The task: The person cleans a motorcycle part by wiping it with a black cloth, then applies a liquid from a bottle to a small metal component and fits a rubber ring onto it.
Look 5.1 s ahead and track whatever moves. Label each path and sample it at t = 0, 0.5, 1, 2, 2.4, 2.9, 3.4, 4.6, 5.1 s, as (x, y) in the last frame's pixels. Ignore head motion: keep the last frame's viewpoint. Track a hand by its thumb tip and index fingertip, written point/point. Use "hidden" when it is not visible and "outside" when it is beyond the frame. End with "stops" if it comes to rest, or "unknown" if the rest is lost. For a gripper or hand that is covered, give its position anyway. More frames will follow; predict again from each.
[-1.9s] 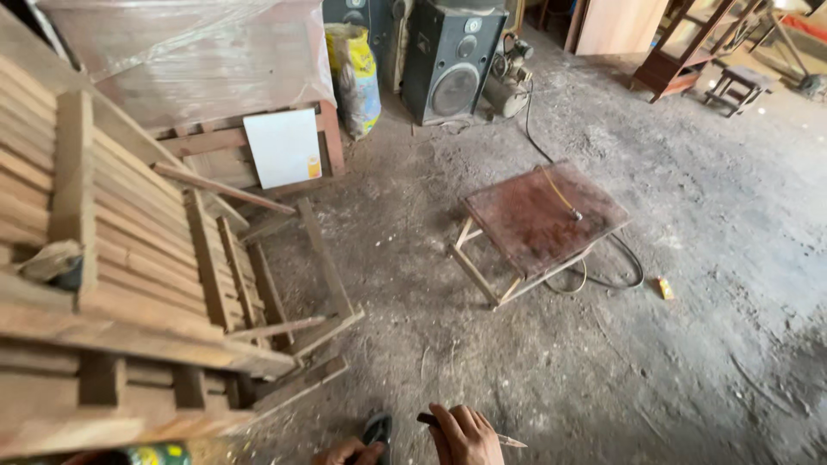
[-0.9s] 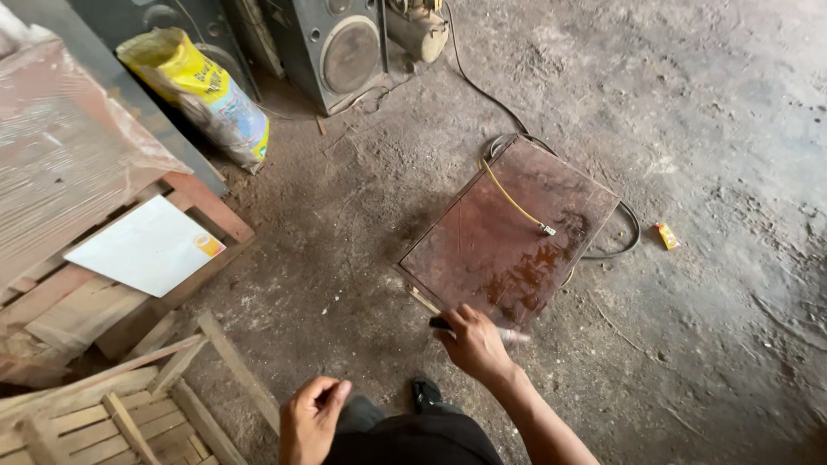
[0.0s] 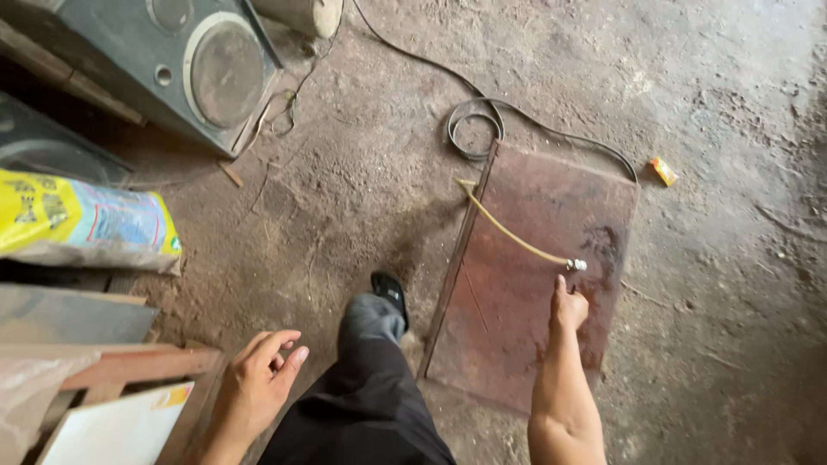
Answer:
yellow air hose: (504, 230) (442, 219) (387, 167) (442, 85) (429, 34) (392, 48) outside (409, 19) (378, 58)
flat dark metal blade tool: hidden hidden outside (484, 134) (446, 73) hidden hidden outside outside
chrome quick-connect coupler: (578, 265) (565, 232) (354, 49) (363, 71) outside outside outside outside outside
left hand: (299, 355)/(291, 340) (321, 200)/(317, 190) (317, 19)/(322, 15) outside outside outside outside outside outside
right hand: (557, 271)/(566, 293) (542, 202)/(542, 209) outside (480, 126)/(483, 134) (417, 62)/(446, 37) (510, 30)/(501, 64) outside outside outside

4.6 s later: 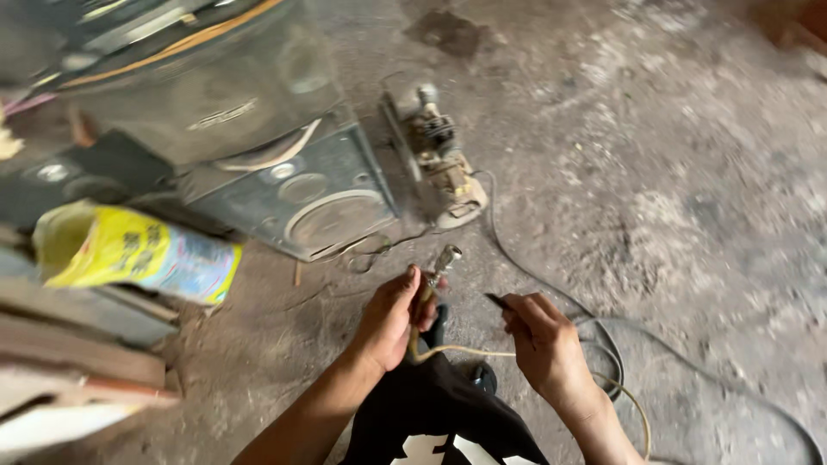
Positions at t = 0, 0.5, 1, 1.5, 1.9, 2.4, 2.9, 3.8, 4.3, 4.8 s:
yellow air hose: (459, 349) (350, 391) (313, 386) (317, 378) (327, 381) (364, 367) (361, 371) (250, 305) (273, 266) (192, 184)
flat dark metal blade tool: (507, 306) (388, 333) (368, 336) (376, 335) (388, 337) (423, 335) (416, 337) (327, 172) (335, 138) (333, 142)
chrome quick-connect coupler: (447, 258) (340, 296) (318, 306) (328, 307) (341, 303) (378, 303) (381, 303) (218, 277) (245, 233) hidden
left hand: (412, 270)/(441, 285) (313, 316)/(348, 322) (302, 332)/(331, 334) (310, 333)/(339, 330) (328, 331)/(350, 332) (364, 329)/(386, 333) (362, 328)/(388, 328) (217, 299)/(212, 291) (248, 251)/(236, 245) (207, 218)/(185, 195)
right hand: (508, 312)/(504, 298) (370, 356)/(363, 342) (332, 366)/(335, 356) (340, 368)/(338, 349) (347, 360)/(343, 349) (393, 359)/(384, 339) (385, 360)/(374, 343) (304, 175)/(296, 169) (307, 154)/(306, 141) (227, 226)/(238, 205)

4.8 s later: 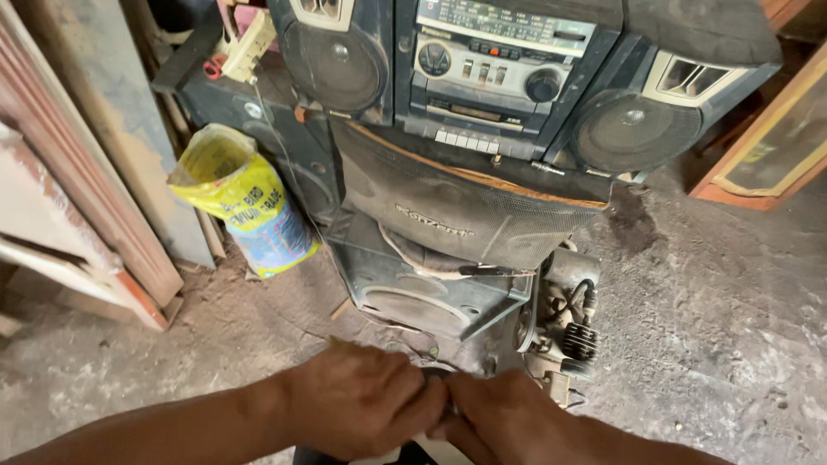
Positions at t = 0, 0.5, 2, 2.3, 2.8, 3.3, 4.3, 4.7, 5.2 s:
yellow air hose: (433, 367) (332, 325) (360, 281) (364, 278) (364, 291) (363, 303) (367, 296) stops
chrome quick-connect coupler: hidden hidden (538, 169) (526, 191) (431, 285) (434, 278) (440, 286) (438, 287) (419, 285)
small silver plug fitting: (548, 168) (548, 168) hidden hidden (400, 285) (380, 285) (389, 286) stops
left hand: (425, 410)/(423, 377) (370, 415)/(366, 392) (363, 282)/(371, 279) (380, 281)/(382, 269) (408, 296)/(409, 282) (389, 305)/(376, 306) (389, 301)/(385, 291) (388, 298)/(388, 286) (387, 298)/(392, 283)
right hand: (429, 416)/(448, 401) (431, 410)/(450, 407) (533, 169)/(549, 153) (508, 183)/(517, 180) (412, 286)/(413, 277) (452, 266)/(440, 266) (448, 279)/(434, 265) (451, 279)/(435, 266) (439, 284)/(435, 273)

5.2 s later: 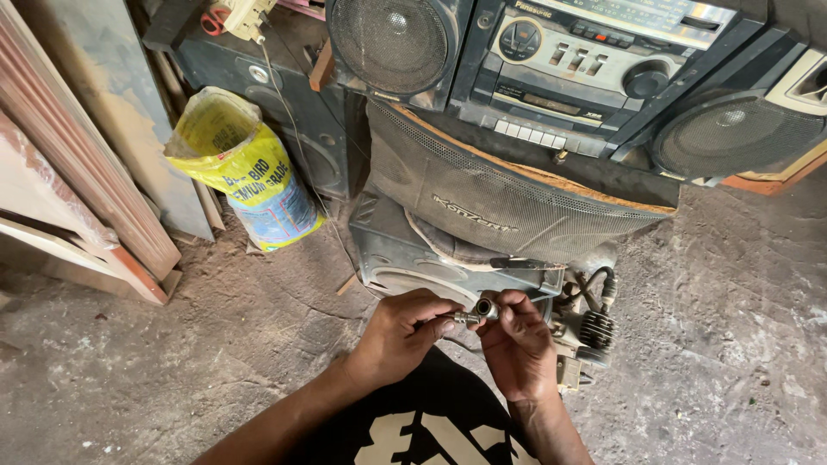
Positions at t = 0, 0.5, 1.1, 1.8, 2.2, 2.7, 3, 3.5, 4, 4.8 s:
yellow air hose: (433, 319) (432, 315) (408, 329) (393, 341) (400, 336) (395, 336) (400, 337) (414, 306) stops
chrome quick-connect coupler: (485, 309) (494, 305) (584, 228) (581, 173) (496, 288) (451, 317) (475, 304) (481, 304) (488, 301) (482, 316)
small silver plug fitting: (461, 316) (464, 314) (433, 279) (411, 284) (403, 304) (393, 280) (407, 285) (431, 313) (433, 320) (432, 325)
brass hose barb fitting: (561, 156) (561, 156) (561, 156) (565, 163) (465, 281) (423, 310) (441, 294) (441, 293) (447, 289) (436, 302)
left hand: (452, 325)/(459, 308) (453, 324)/(457, 305) (424, 290)/(428, 287) (397, 277)/(407, 282) (401, 279)/(390, 294) (379, 267)/(393, 258) (417, 297)/(416, 273) (428, 305)/(436, 301) (429, 312)/(441, 303) (427, 317)/(424, 306)
right hand: (509, 310)/(502, 297) (522, 309)/(506, 292) (557, 212)/(568, 216) (565, 163)/(577, 161) (473, 282)/(473, 271) (433, 318)/(424, 303) (450, 301)/(456, 285) (455, 303)/(460, 283) (460, 298)/(465, 281) (457, 310)/(465, 296)

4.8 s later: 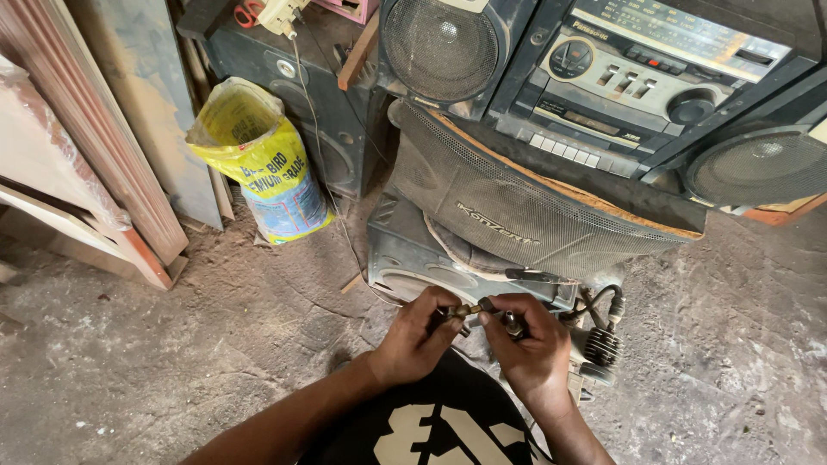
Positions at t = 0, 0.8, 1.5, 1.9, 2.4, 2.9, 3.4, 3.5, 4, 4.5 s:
yellow air hose: (442, 315) (454, 326) (467, 346) (470, 351) (469, 358) (449, 325) (433, 299) (431, 301) (443, 307) (435, 323)
chrome quick-connect coupler: (512, 324) (515, 339) (519, 355) hidden hidden hidden (482, 323) (490, 314) (512, 311) (513, 312)
small silver plug fitting: (461, 329) hidden hidden hidden hidden hidden (451, 314) (461, 305) (486, 307) (487, 321)
brass hose barb fitting: (478, 307) (480, 322) (491, 342) (494, 349) (491, 356) (470, 351) (452, 292) (453, 293) (463, 300) (449, 293)
left hand: (456, 321)/(454, 310) (465, 334)/(464, 318) (476, 355)/(475, 341) (474, 362)/(478, 342) (472, 371)/(472, 353) (459, 363)/(458, 345) (441, 304)/(446, 293) (443, 306)/(448, 294) (454, 316)/(456, 301) (446, 308)/(451, 291)
right hand: (486, 316)/(495, 303) (490, 323)/(497, 312) (500, 350)/(505, 337) (506, 358)/(512, 353) (506, 378)/(506, 372) (479, 359)/(482, 358) (454, 323)/(462, 299) (455, 317)/(464, 297) (494, 315)/(498, 305) (502, 311)/(503, 303)

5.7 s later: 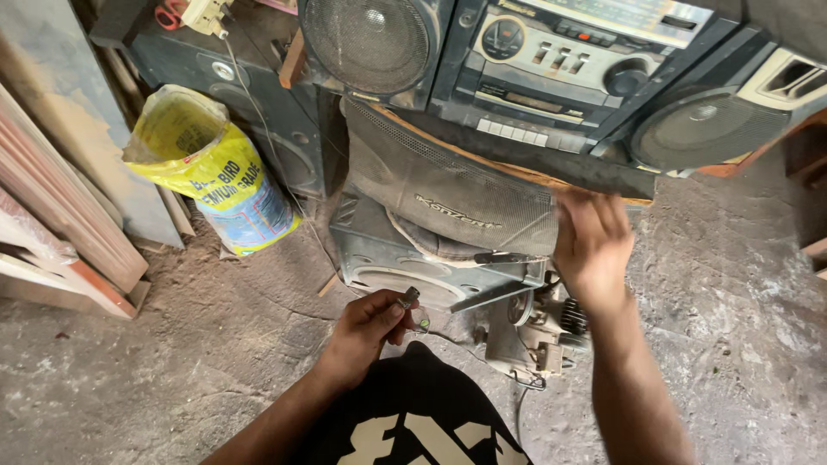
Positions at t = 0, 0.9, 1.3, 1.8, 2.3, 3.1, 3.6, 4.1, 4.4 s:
yellow air hose: (388, 329) (380, 346) (382, 346) (395, 332) (403, 332) (400, 336) (406, 313) (410, 311) (414, 308)
flat dark metal blade tool: (507, 258) (507, 258) (503, 257) (505, 263) (482, 299) (458, 304) (462, 305) (450, 312) (450, 315)
brass hose barb fitting: (410, 297) (393, 295) (400, 291) (399, 272) (404, 270) (411, 275) (420, 280) (425, 286) (428, 286)
left hand: (400, 310)/(415, 309) (384, 309)/(403, 302) (391, 308)/(404, 304) (382, 282)/(400, 287) (391, 284)/(411, 283) (400, 288)/(417, 288) (410, 292)/(425, 288) (416, 297)/(427, 292) (419, 297)/(430, 295)
right hand: (563, 207)/(557, 198) (585, 230)/(588, 230) (493, 273)/(498, 255) (517, 277)/(506, 264) (478, 309)/(453, 289) (470, 304)/(450, 290) (469, 309)/(457, 305) (457, 318)/(457, 314) (456, 322)/(456, 324)

